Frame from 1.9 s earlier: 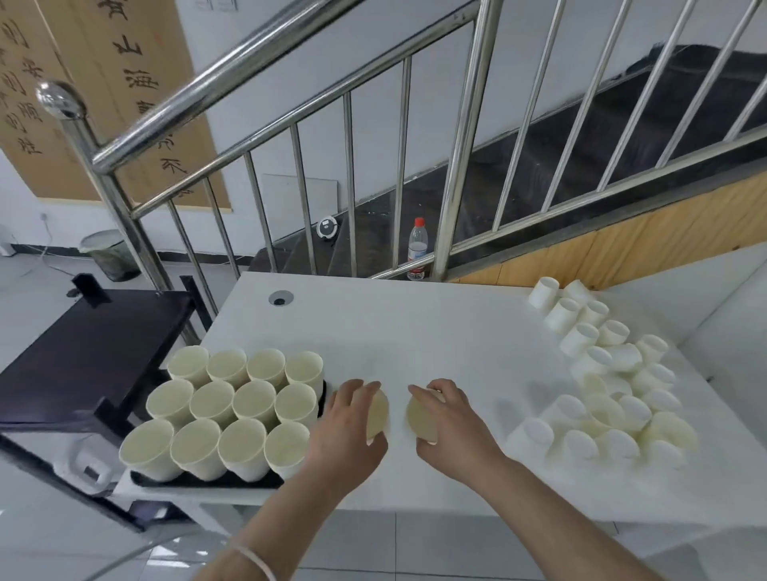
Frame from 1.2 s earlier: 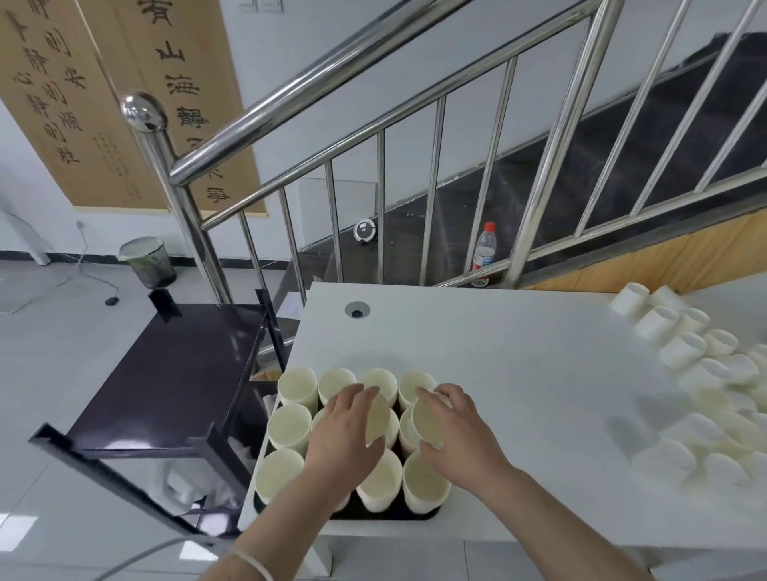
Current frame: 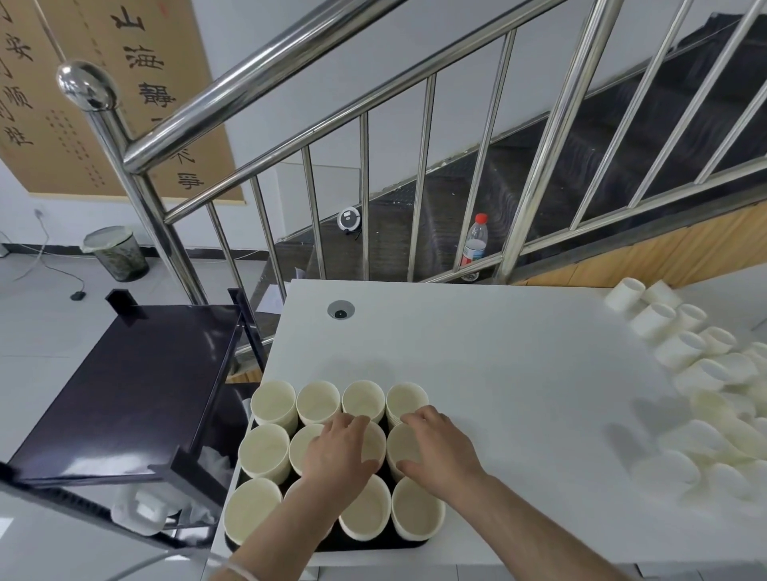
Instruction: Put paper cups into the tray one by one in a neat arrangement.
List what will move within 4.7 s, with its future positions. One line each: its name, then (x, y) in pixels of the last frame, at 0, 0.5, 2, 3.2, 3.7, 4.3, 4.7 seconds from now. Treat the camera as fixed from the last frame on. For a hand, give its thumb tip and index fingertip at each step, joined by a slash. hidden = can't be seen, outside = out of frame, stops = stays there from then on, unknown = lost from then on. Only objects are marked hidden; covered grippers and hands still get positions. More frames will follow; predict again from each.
white paper cup: (679, 350) (679, 350) (679, 350) (692, 324) (687, 331) (679, 343) (717, 320)
white paper cup: (700, 377) (700, 377) (700, 377) (700, 377) (700, 377) (697, 372) (685, 346)
left hand: (378, 452)/(370, 413) (422, 441)/(415, 400) (714, 371)/(701, 345) (694, 342)/(664, 306) (672, 355)/(654, 326) (655, 378)/(636, 339) (698, 359)/(663, 322)
right hand: (399, 457)/(400, 413) (427, 449)/(427, 402) (751, 393)/(743, 364) (689, 326)/(681, 308) (701, 343)/(694, 333) (704, 368)/(688, 347) (702, 334)/(690, 323)

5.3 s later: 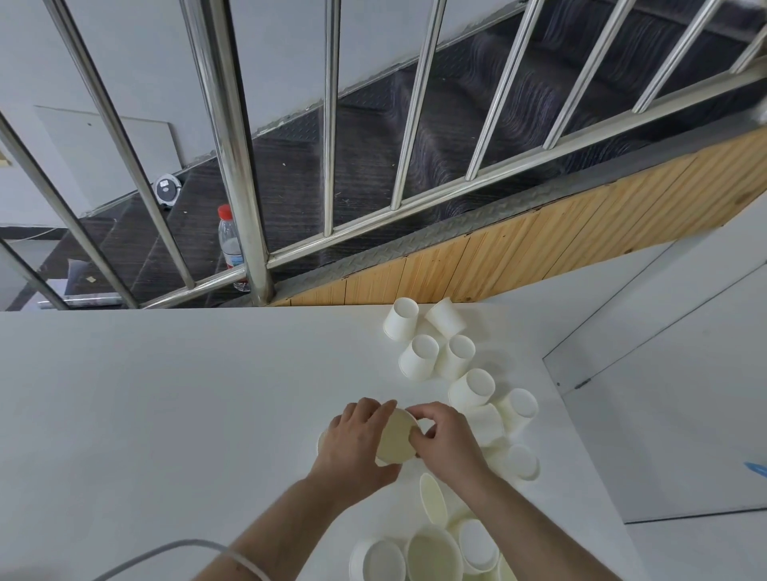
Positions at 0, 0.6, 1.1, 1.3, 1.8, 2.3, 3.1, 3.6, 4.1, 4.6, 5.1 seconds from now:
white paper cup: (333, 446) (346, 441) (333, 452) (321, 473) outside hidden hidden hidden outside outside outside
white paper cup: (397, 435) (402, 441) (391, 443) (386, 449) outside outside outside outside outside outside outside
left hand: (403, 455)/(397, 393) (352, 462)/(354, 408) (344, 464)/(349, 405) (341, 470)/(342, 407) outside/(258, 546) outside outside outside outside outside outside
right hand: (409, 427)/(401, 412) (405, 441)/(408, 403) (388, 459)/(378, 406) (380, 469)/(371, 409) outside/(317, 547) outside outside outside outside outside outside

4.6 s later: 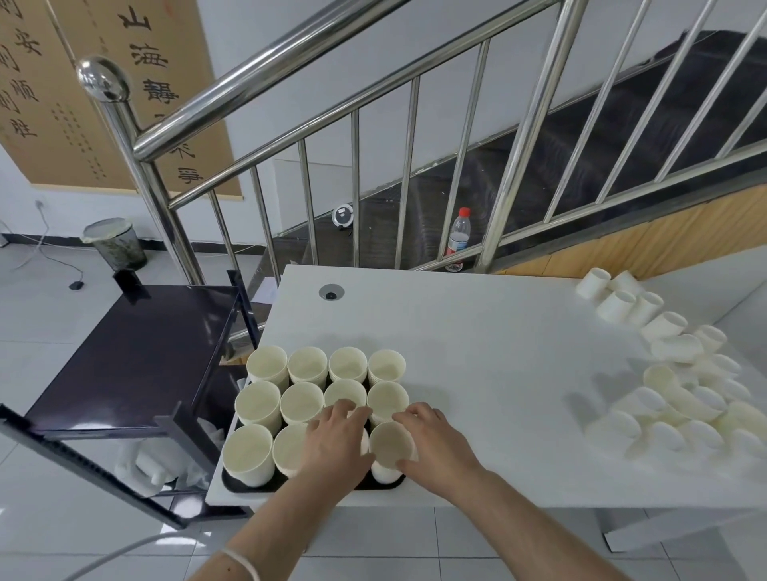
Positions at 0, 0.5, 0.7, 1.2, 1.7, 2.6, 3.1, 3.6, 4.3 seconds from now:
white paper cup: (639, 404) (639, 404) (639, 404) (639, 404) (642, 404) (653, 357) (634, 372) (636, 370) (655, 393)
white paper cup: (679, 401) (679, 401) (679, 401) (679, 401) (679, 401) (679, 401) (679, 399) (672, 379) (689, 404)
left hand: (374, 444)/(372, 399) (555, 459)/(550, 409) (617, 471)/(610, 422) (671, 416)/(660, 380) (624, 378)/(614, 349) (659, 373)/(633, 337) (636, 384)/(628, 347) (634, 383)/(630, 346) (651, 408)/(644, 357)
right hand: (398, 454)/(392, 408) (584, 467)/(571, 417) (650, 477)/(638, 427) (697, 433)/(684, 394) (650, 403)/(632, 376) (676, 367)/(668, 354) (675, 409)/(656, 377) (669, 384)/(651, 353) (678, 414)/(663, 371)

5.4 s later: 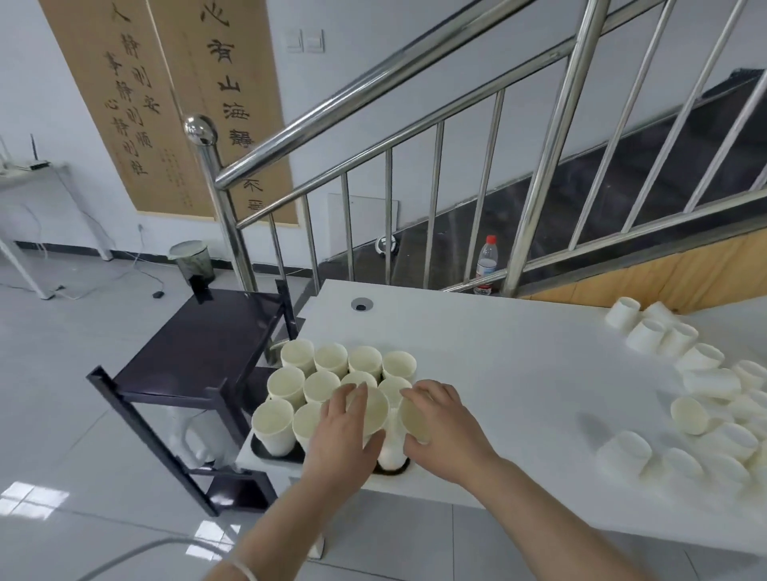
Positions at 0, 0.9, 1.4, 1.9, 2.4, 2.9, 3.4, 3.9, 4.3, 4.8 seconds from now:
white paper cup: (369, 410) (271, 398) (273, 415) (276, 418) (261, 419) (261, 419) hidden hidden hidden hidden
white paper cup: (416, 418) (296, 400) (300, 415) (303, 418) (307, 420) (307, 420) hidden hidden hidden hidden
white paper cup: (623, 455) (623, 455) (623, 455) (623, 455) (623, 455) (623, 455) (623, 455) (623, 455) (626, 451) (646, 396)
left hand: (382, 425)/(368, 379) (270, 403)/(264, 361) (273, 421)/(275, 375) (273, 420)/(281, 387) (320, 404)/(324, 368) (508, 463)/(513, 417) (650, 486)/(654, 441) (653, 457)/(648, 417) (633, 451)/(638, 425) (653, 401)/(634, 372)
right hand: (408, 430)/(399, 382) (288, 413)/(284, 374) (293, 426)/(292, 387) (300, 429)/(298, 392) (335, 416)/(331, 379) (536, 478)/(529, 428) (683, 504)/(672, 450) (696, 456)/(676, 417) (674, 443)/(649, 410) (666, 411)/(657, 399)

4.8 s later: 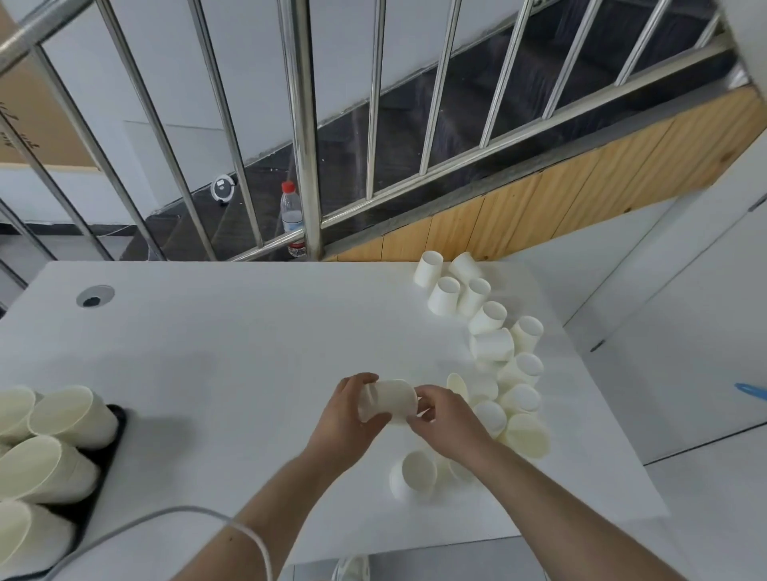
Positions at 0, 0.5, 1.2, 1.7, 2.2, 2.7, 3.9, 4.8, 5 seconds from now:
white paper cup: (388, 401) (389, 408) (361, 437) (368, 434) (368, 434) (368, 434) (359, 426) outside outside
white paper cup: (413, 476) (413, 476) (409, 473) (405, 403) (403, 413) (410, 425) (412, 430) (171, 554) (73, 532)
left hand: (387, 413)/(376, 375) (400, 430)/(387, 366) (357, 454)/(365, 403) (408, 441)/(386, 379) (410, 434)/(404, 375) (381, 457)/(373, 394) (375, 438)/(370, 389) outside/(91, 527) outside
right hand: (407, 417)/(406, 399) (406, 420)/(393, 422) (413, 486)/(397, 445) (417, 391)/(415, 370) (410, 389)/(414, 385) (431, 411)/(420, 406) (405, 447)/(407, 392) outside/(158, 507) (28, 580)/(56, 490)

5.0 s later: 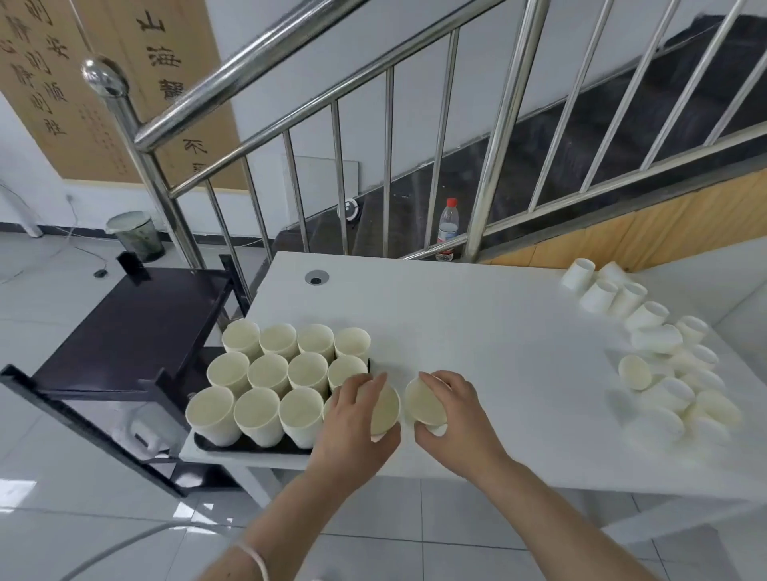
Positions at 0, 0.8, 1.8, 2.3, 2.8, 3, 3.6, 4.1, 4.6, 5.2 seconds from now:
white paper cup: (380, 409) (296, 393) (301, 411) (301, 411) (301, 411) hidden hidden hidden hidden hidden
white paper cup: (424, 403) (339, 399) (342, 412) (342, 415) (342, 415) (342, 415) hidden hidden hidden hidden
white paper cup: (654, 430) (654, 430) (654, 430) (654, 430) (654, 430) (654, 430) (650, 428) (644, 394) (645, 394) (619, 413)
left hand: (400, 422)/(385, 372) (311, 404)/(309, 356) (315, 416)/(317, 373) (429, 427)/(432, 379) (581, 465)/(585, 416) (620, 446)/(623, 403) (643, 407)/(641, 369) (665, 414)/(634, 363) (666, 405)/(644, 365) (635, 425)/(623, 382)
right hand: (416, 421)/(420, 371) (328, 411)/(324, 363) (338, 419)/(338, 376) (448, 430)/(444, 385) (612, 466)/(608, 421) (653, 460)/(647, 416) (662, 427)/(646, 389) (665, 386)/(653, 364) (698, 403)/(683, 379) (707, 434)/(678, 402)

